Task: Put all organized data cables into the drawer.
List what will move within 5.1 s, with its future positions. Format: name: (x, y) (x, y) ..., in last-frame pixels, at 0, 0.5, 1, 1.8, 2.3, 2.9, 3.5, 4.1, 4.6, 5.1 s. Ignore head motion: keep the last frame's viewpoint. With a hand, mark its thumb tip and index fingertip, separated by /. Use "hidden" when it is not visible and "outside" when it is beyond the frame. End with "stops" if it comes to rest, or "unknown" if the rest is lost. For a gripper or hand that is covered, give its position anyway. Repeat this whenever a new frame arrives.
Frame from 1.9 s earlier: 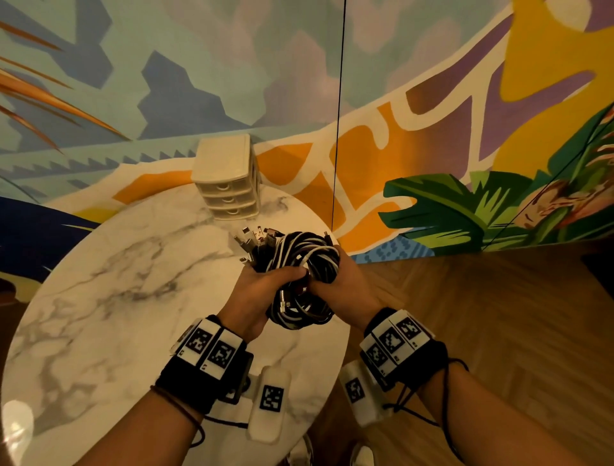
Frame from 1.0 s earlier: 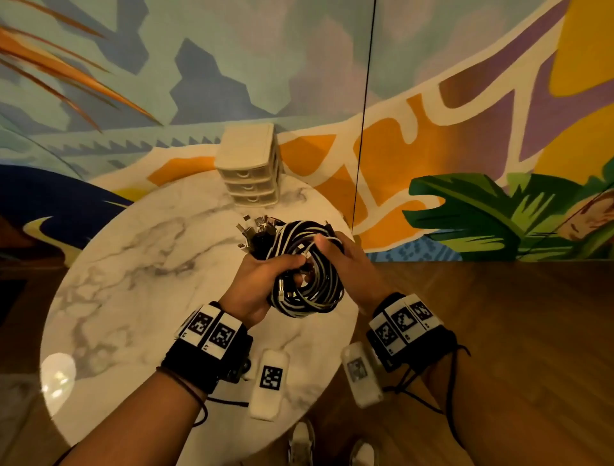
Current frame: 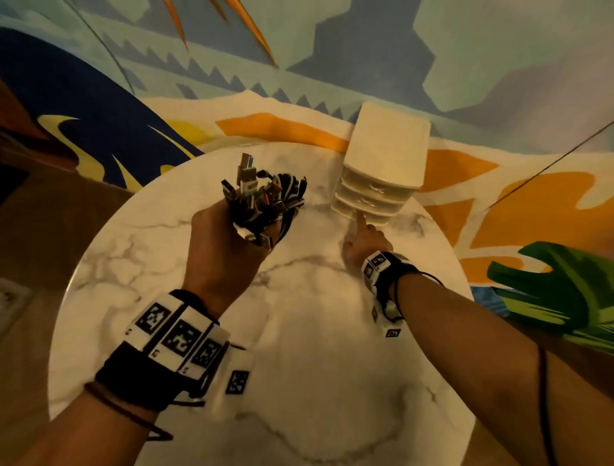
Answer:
coiled bundle of black and white data cables: (269, 204) (283, 197) (296, 215) (321, 228) (345, 265) (346, 271) (346, 270) (350, 267) (347, 270) (346, 270)
clear plastic drawer: (359, 213) (354, 223) (354, 243) (349, 276) stops
left hand: (272, 217)/(269, 192) (289, 209)/(288, 183) (302, 223)/(301, 200) (327, 227)/(328, 220) (349, 260)/(347, 260) (340, 257)/(338, 249) (357, 255)/(339, 240) (351, 247)/(345, 236) (350, 255)/(337, 237) (350, 268)/(340, 243)
right hand: (344, 240)/(360, 210) (334, 259)/(347, 239) (358, 276)/(356, 273) (371, 289)/(375, 288) (358, 300)/(363, 310) (328, 248)/(328, 221) (327, 221)/(339, 234) (346, 230)/(348, 219) (343, 248)/(339, 233) (345, 246)/(336, 231)

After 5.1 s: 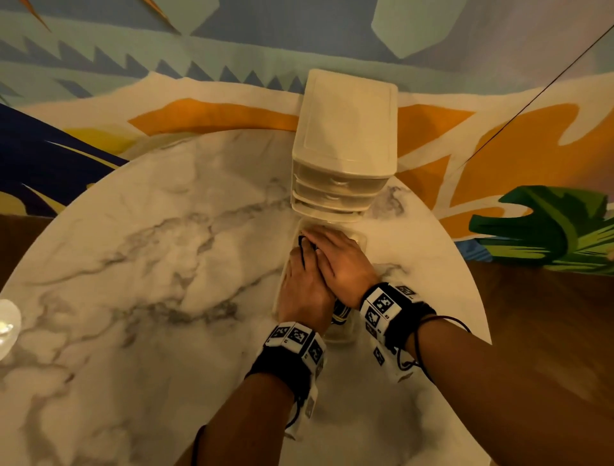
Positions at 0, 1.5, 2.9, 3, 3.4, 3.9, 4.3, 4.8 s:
coiled bundle of black and white data cables: (324, 277) (331, 273) (334, 276) (336, 276) (334, 270) (334, 249) (335, 242) (339, 237)
clear plastic drawer: (323, 282) (323, 282) (323, 282) (323, 282) (329, 274) (326, 254) (326, 248) (331, 243)
left hand: (328, 272)/(311, 244) (335, 279)/(338, 244) (332, 278)/(339, 246) (330, 277)/(339, 245) (327, 271)/(335, 237) (327, 250)/(335, 217) (325, 241)/(333, 210) (332, 232)/(338, 204)
right hand: (317, 251)/(303, 232) (350, 268)/(342, 259) (338, 266)/(347, 252) (339, 265)/(360, 252) (339, 304)/(344, 281) (344, 284)/(345, 261) (344, 274)/(346, 250) (356, 264)/(352, 255)

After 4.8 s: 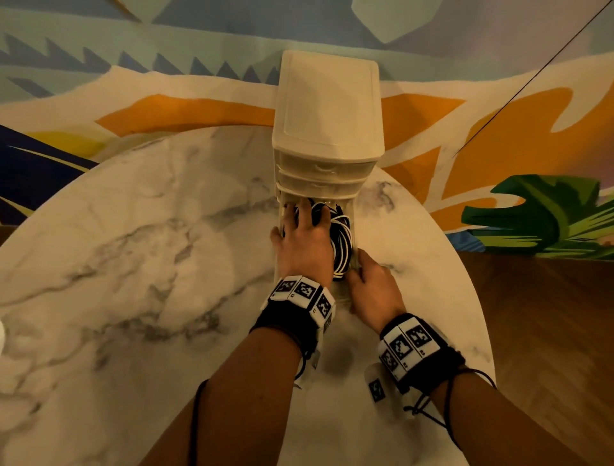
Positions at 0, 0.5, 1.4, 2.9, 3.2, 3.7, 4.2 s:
coiled bundle of black and white data cables: (326, 238) (329, 236) (318, 231) (316, 211) (312, 210) (312, 206) (313, 204)
clear plastic drawer: (319, 245) (320, 241) (318, 235) (315, 221) (311, 220) (312, 217) (313, 212)
left hand: (319, 234)/(324, 204) (324, 235)/(323, 209) (339, 269)/(315, 218) (300, 234)/(309, 199) (286, 250)/(295, 224) (299, 238)/(305, 206) (287, 237)/(285, 223)
right hand: (345, 267)/(341, 257) (349, 260)/(358, 227) (317, 279)/(318, 211) (318, 245)/(316, 207) (324, 240)/(322, 246) (324, 247)/(316, 226) (339, 226)/(345, 231)

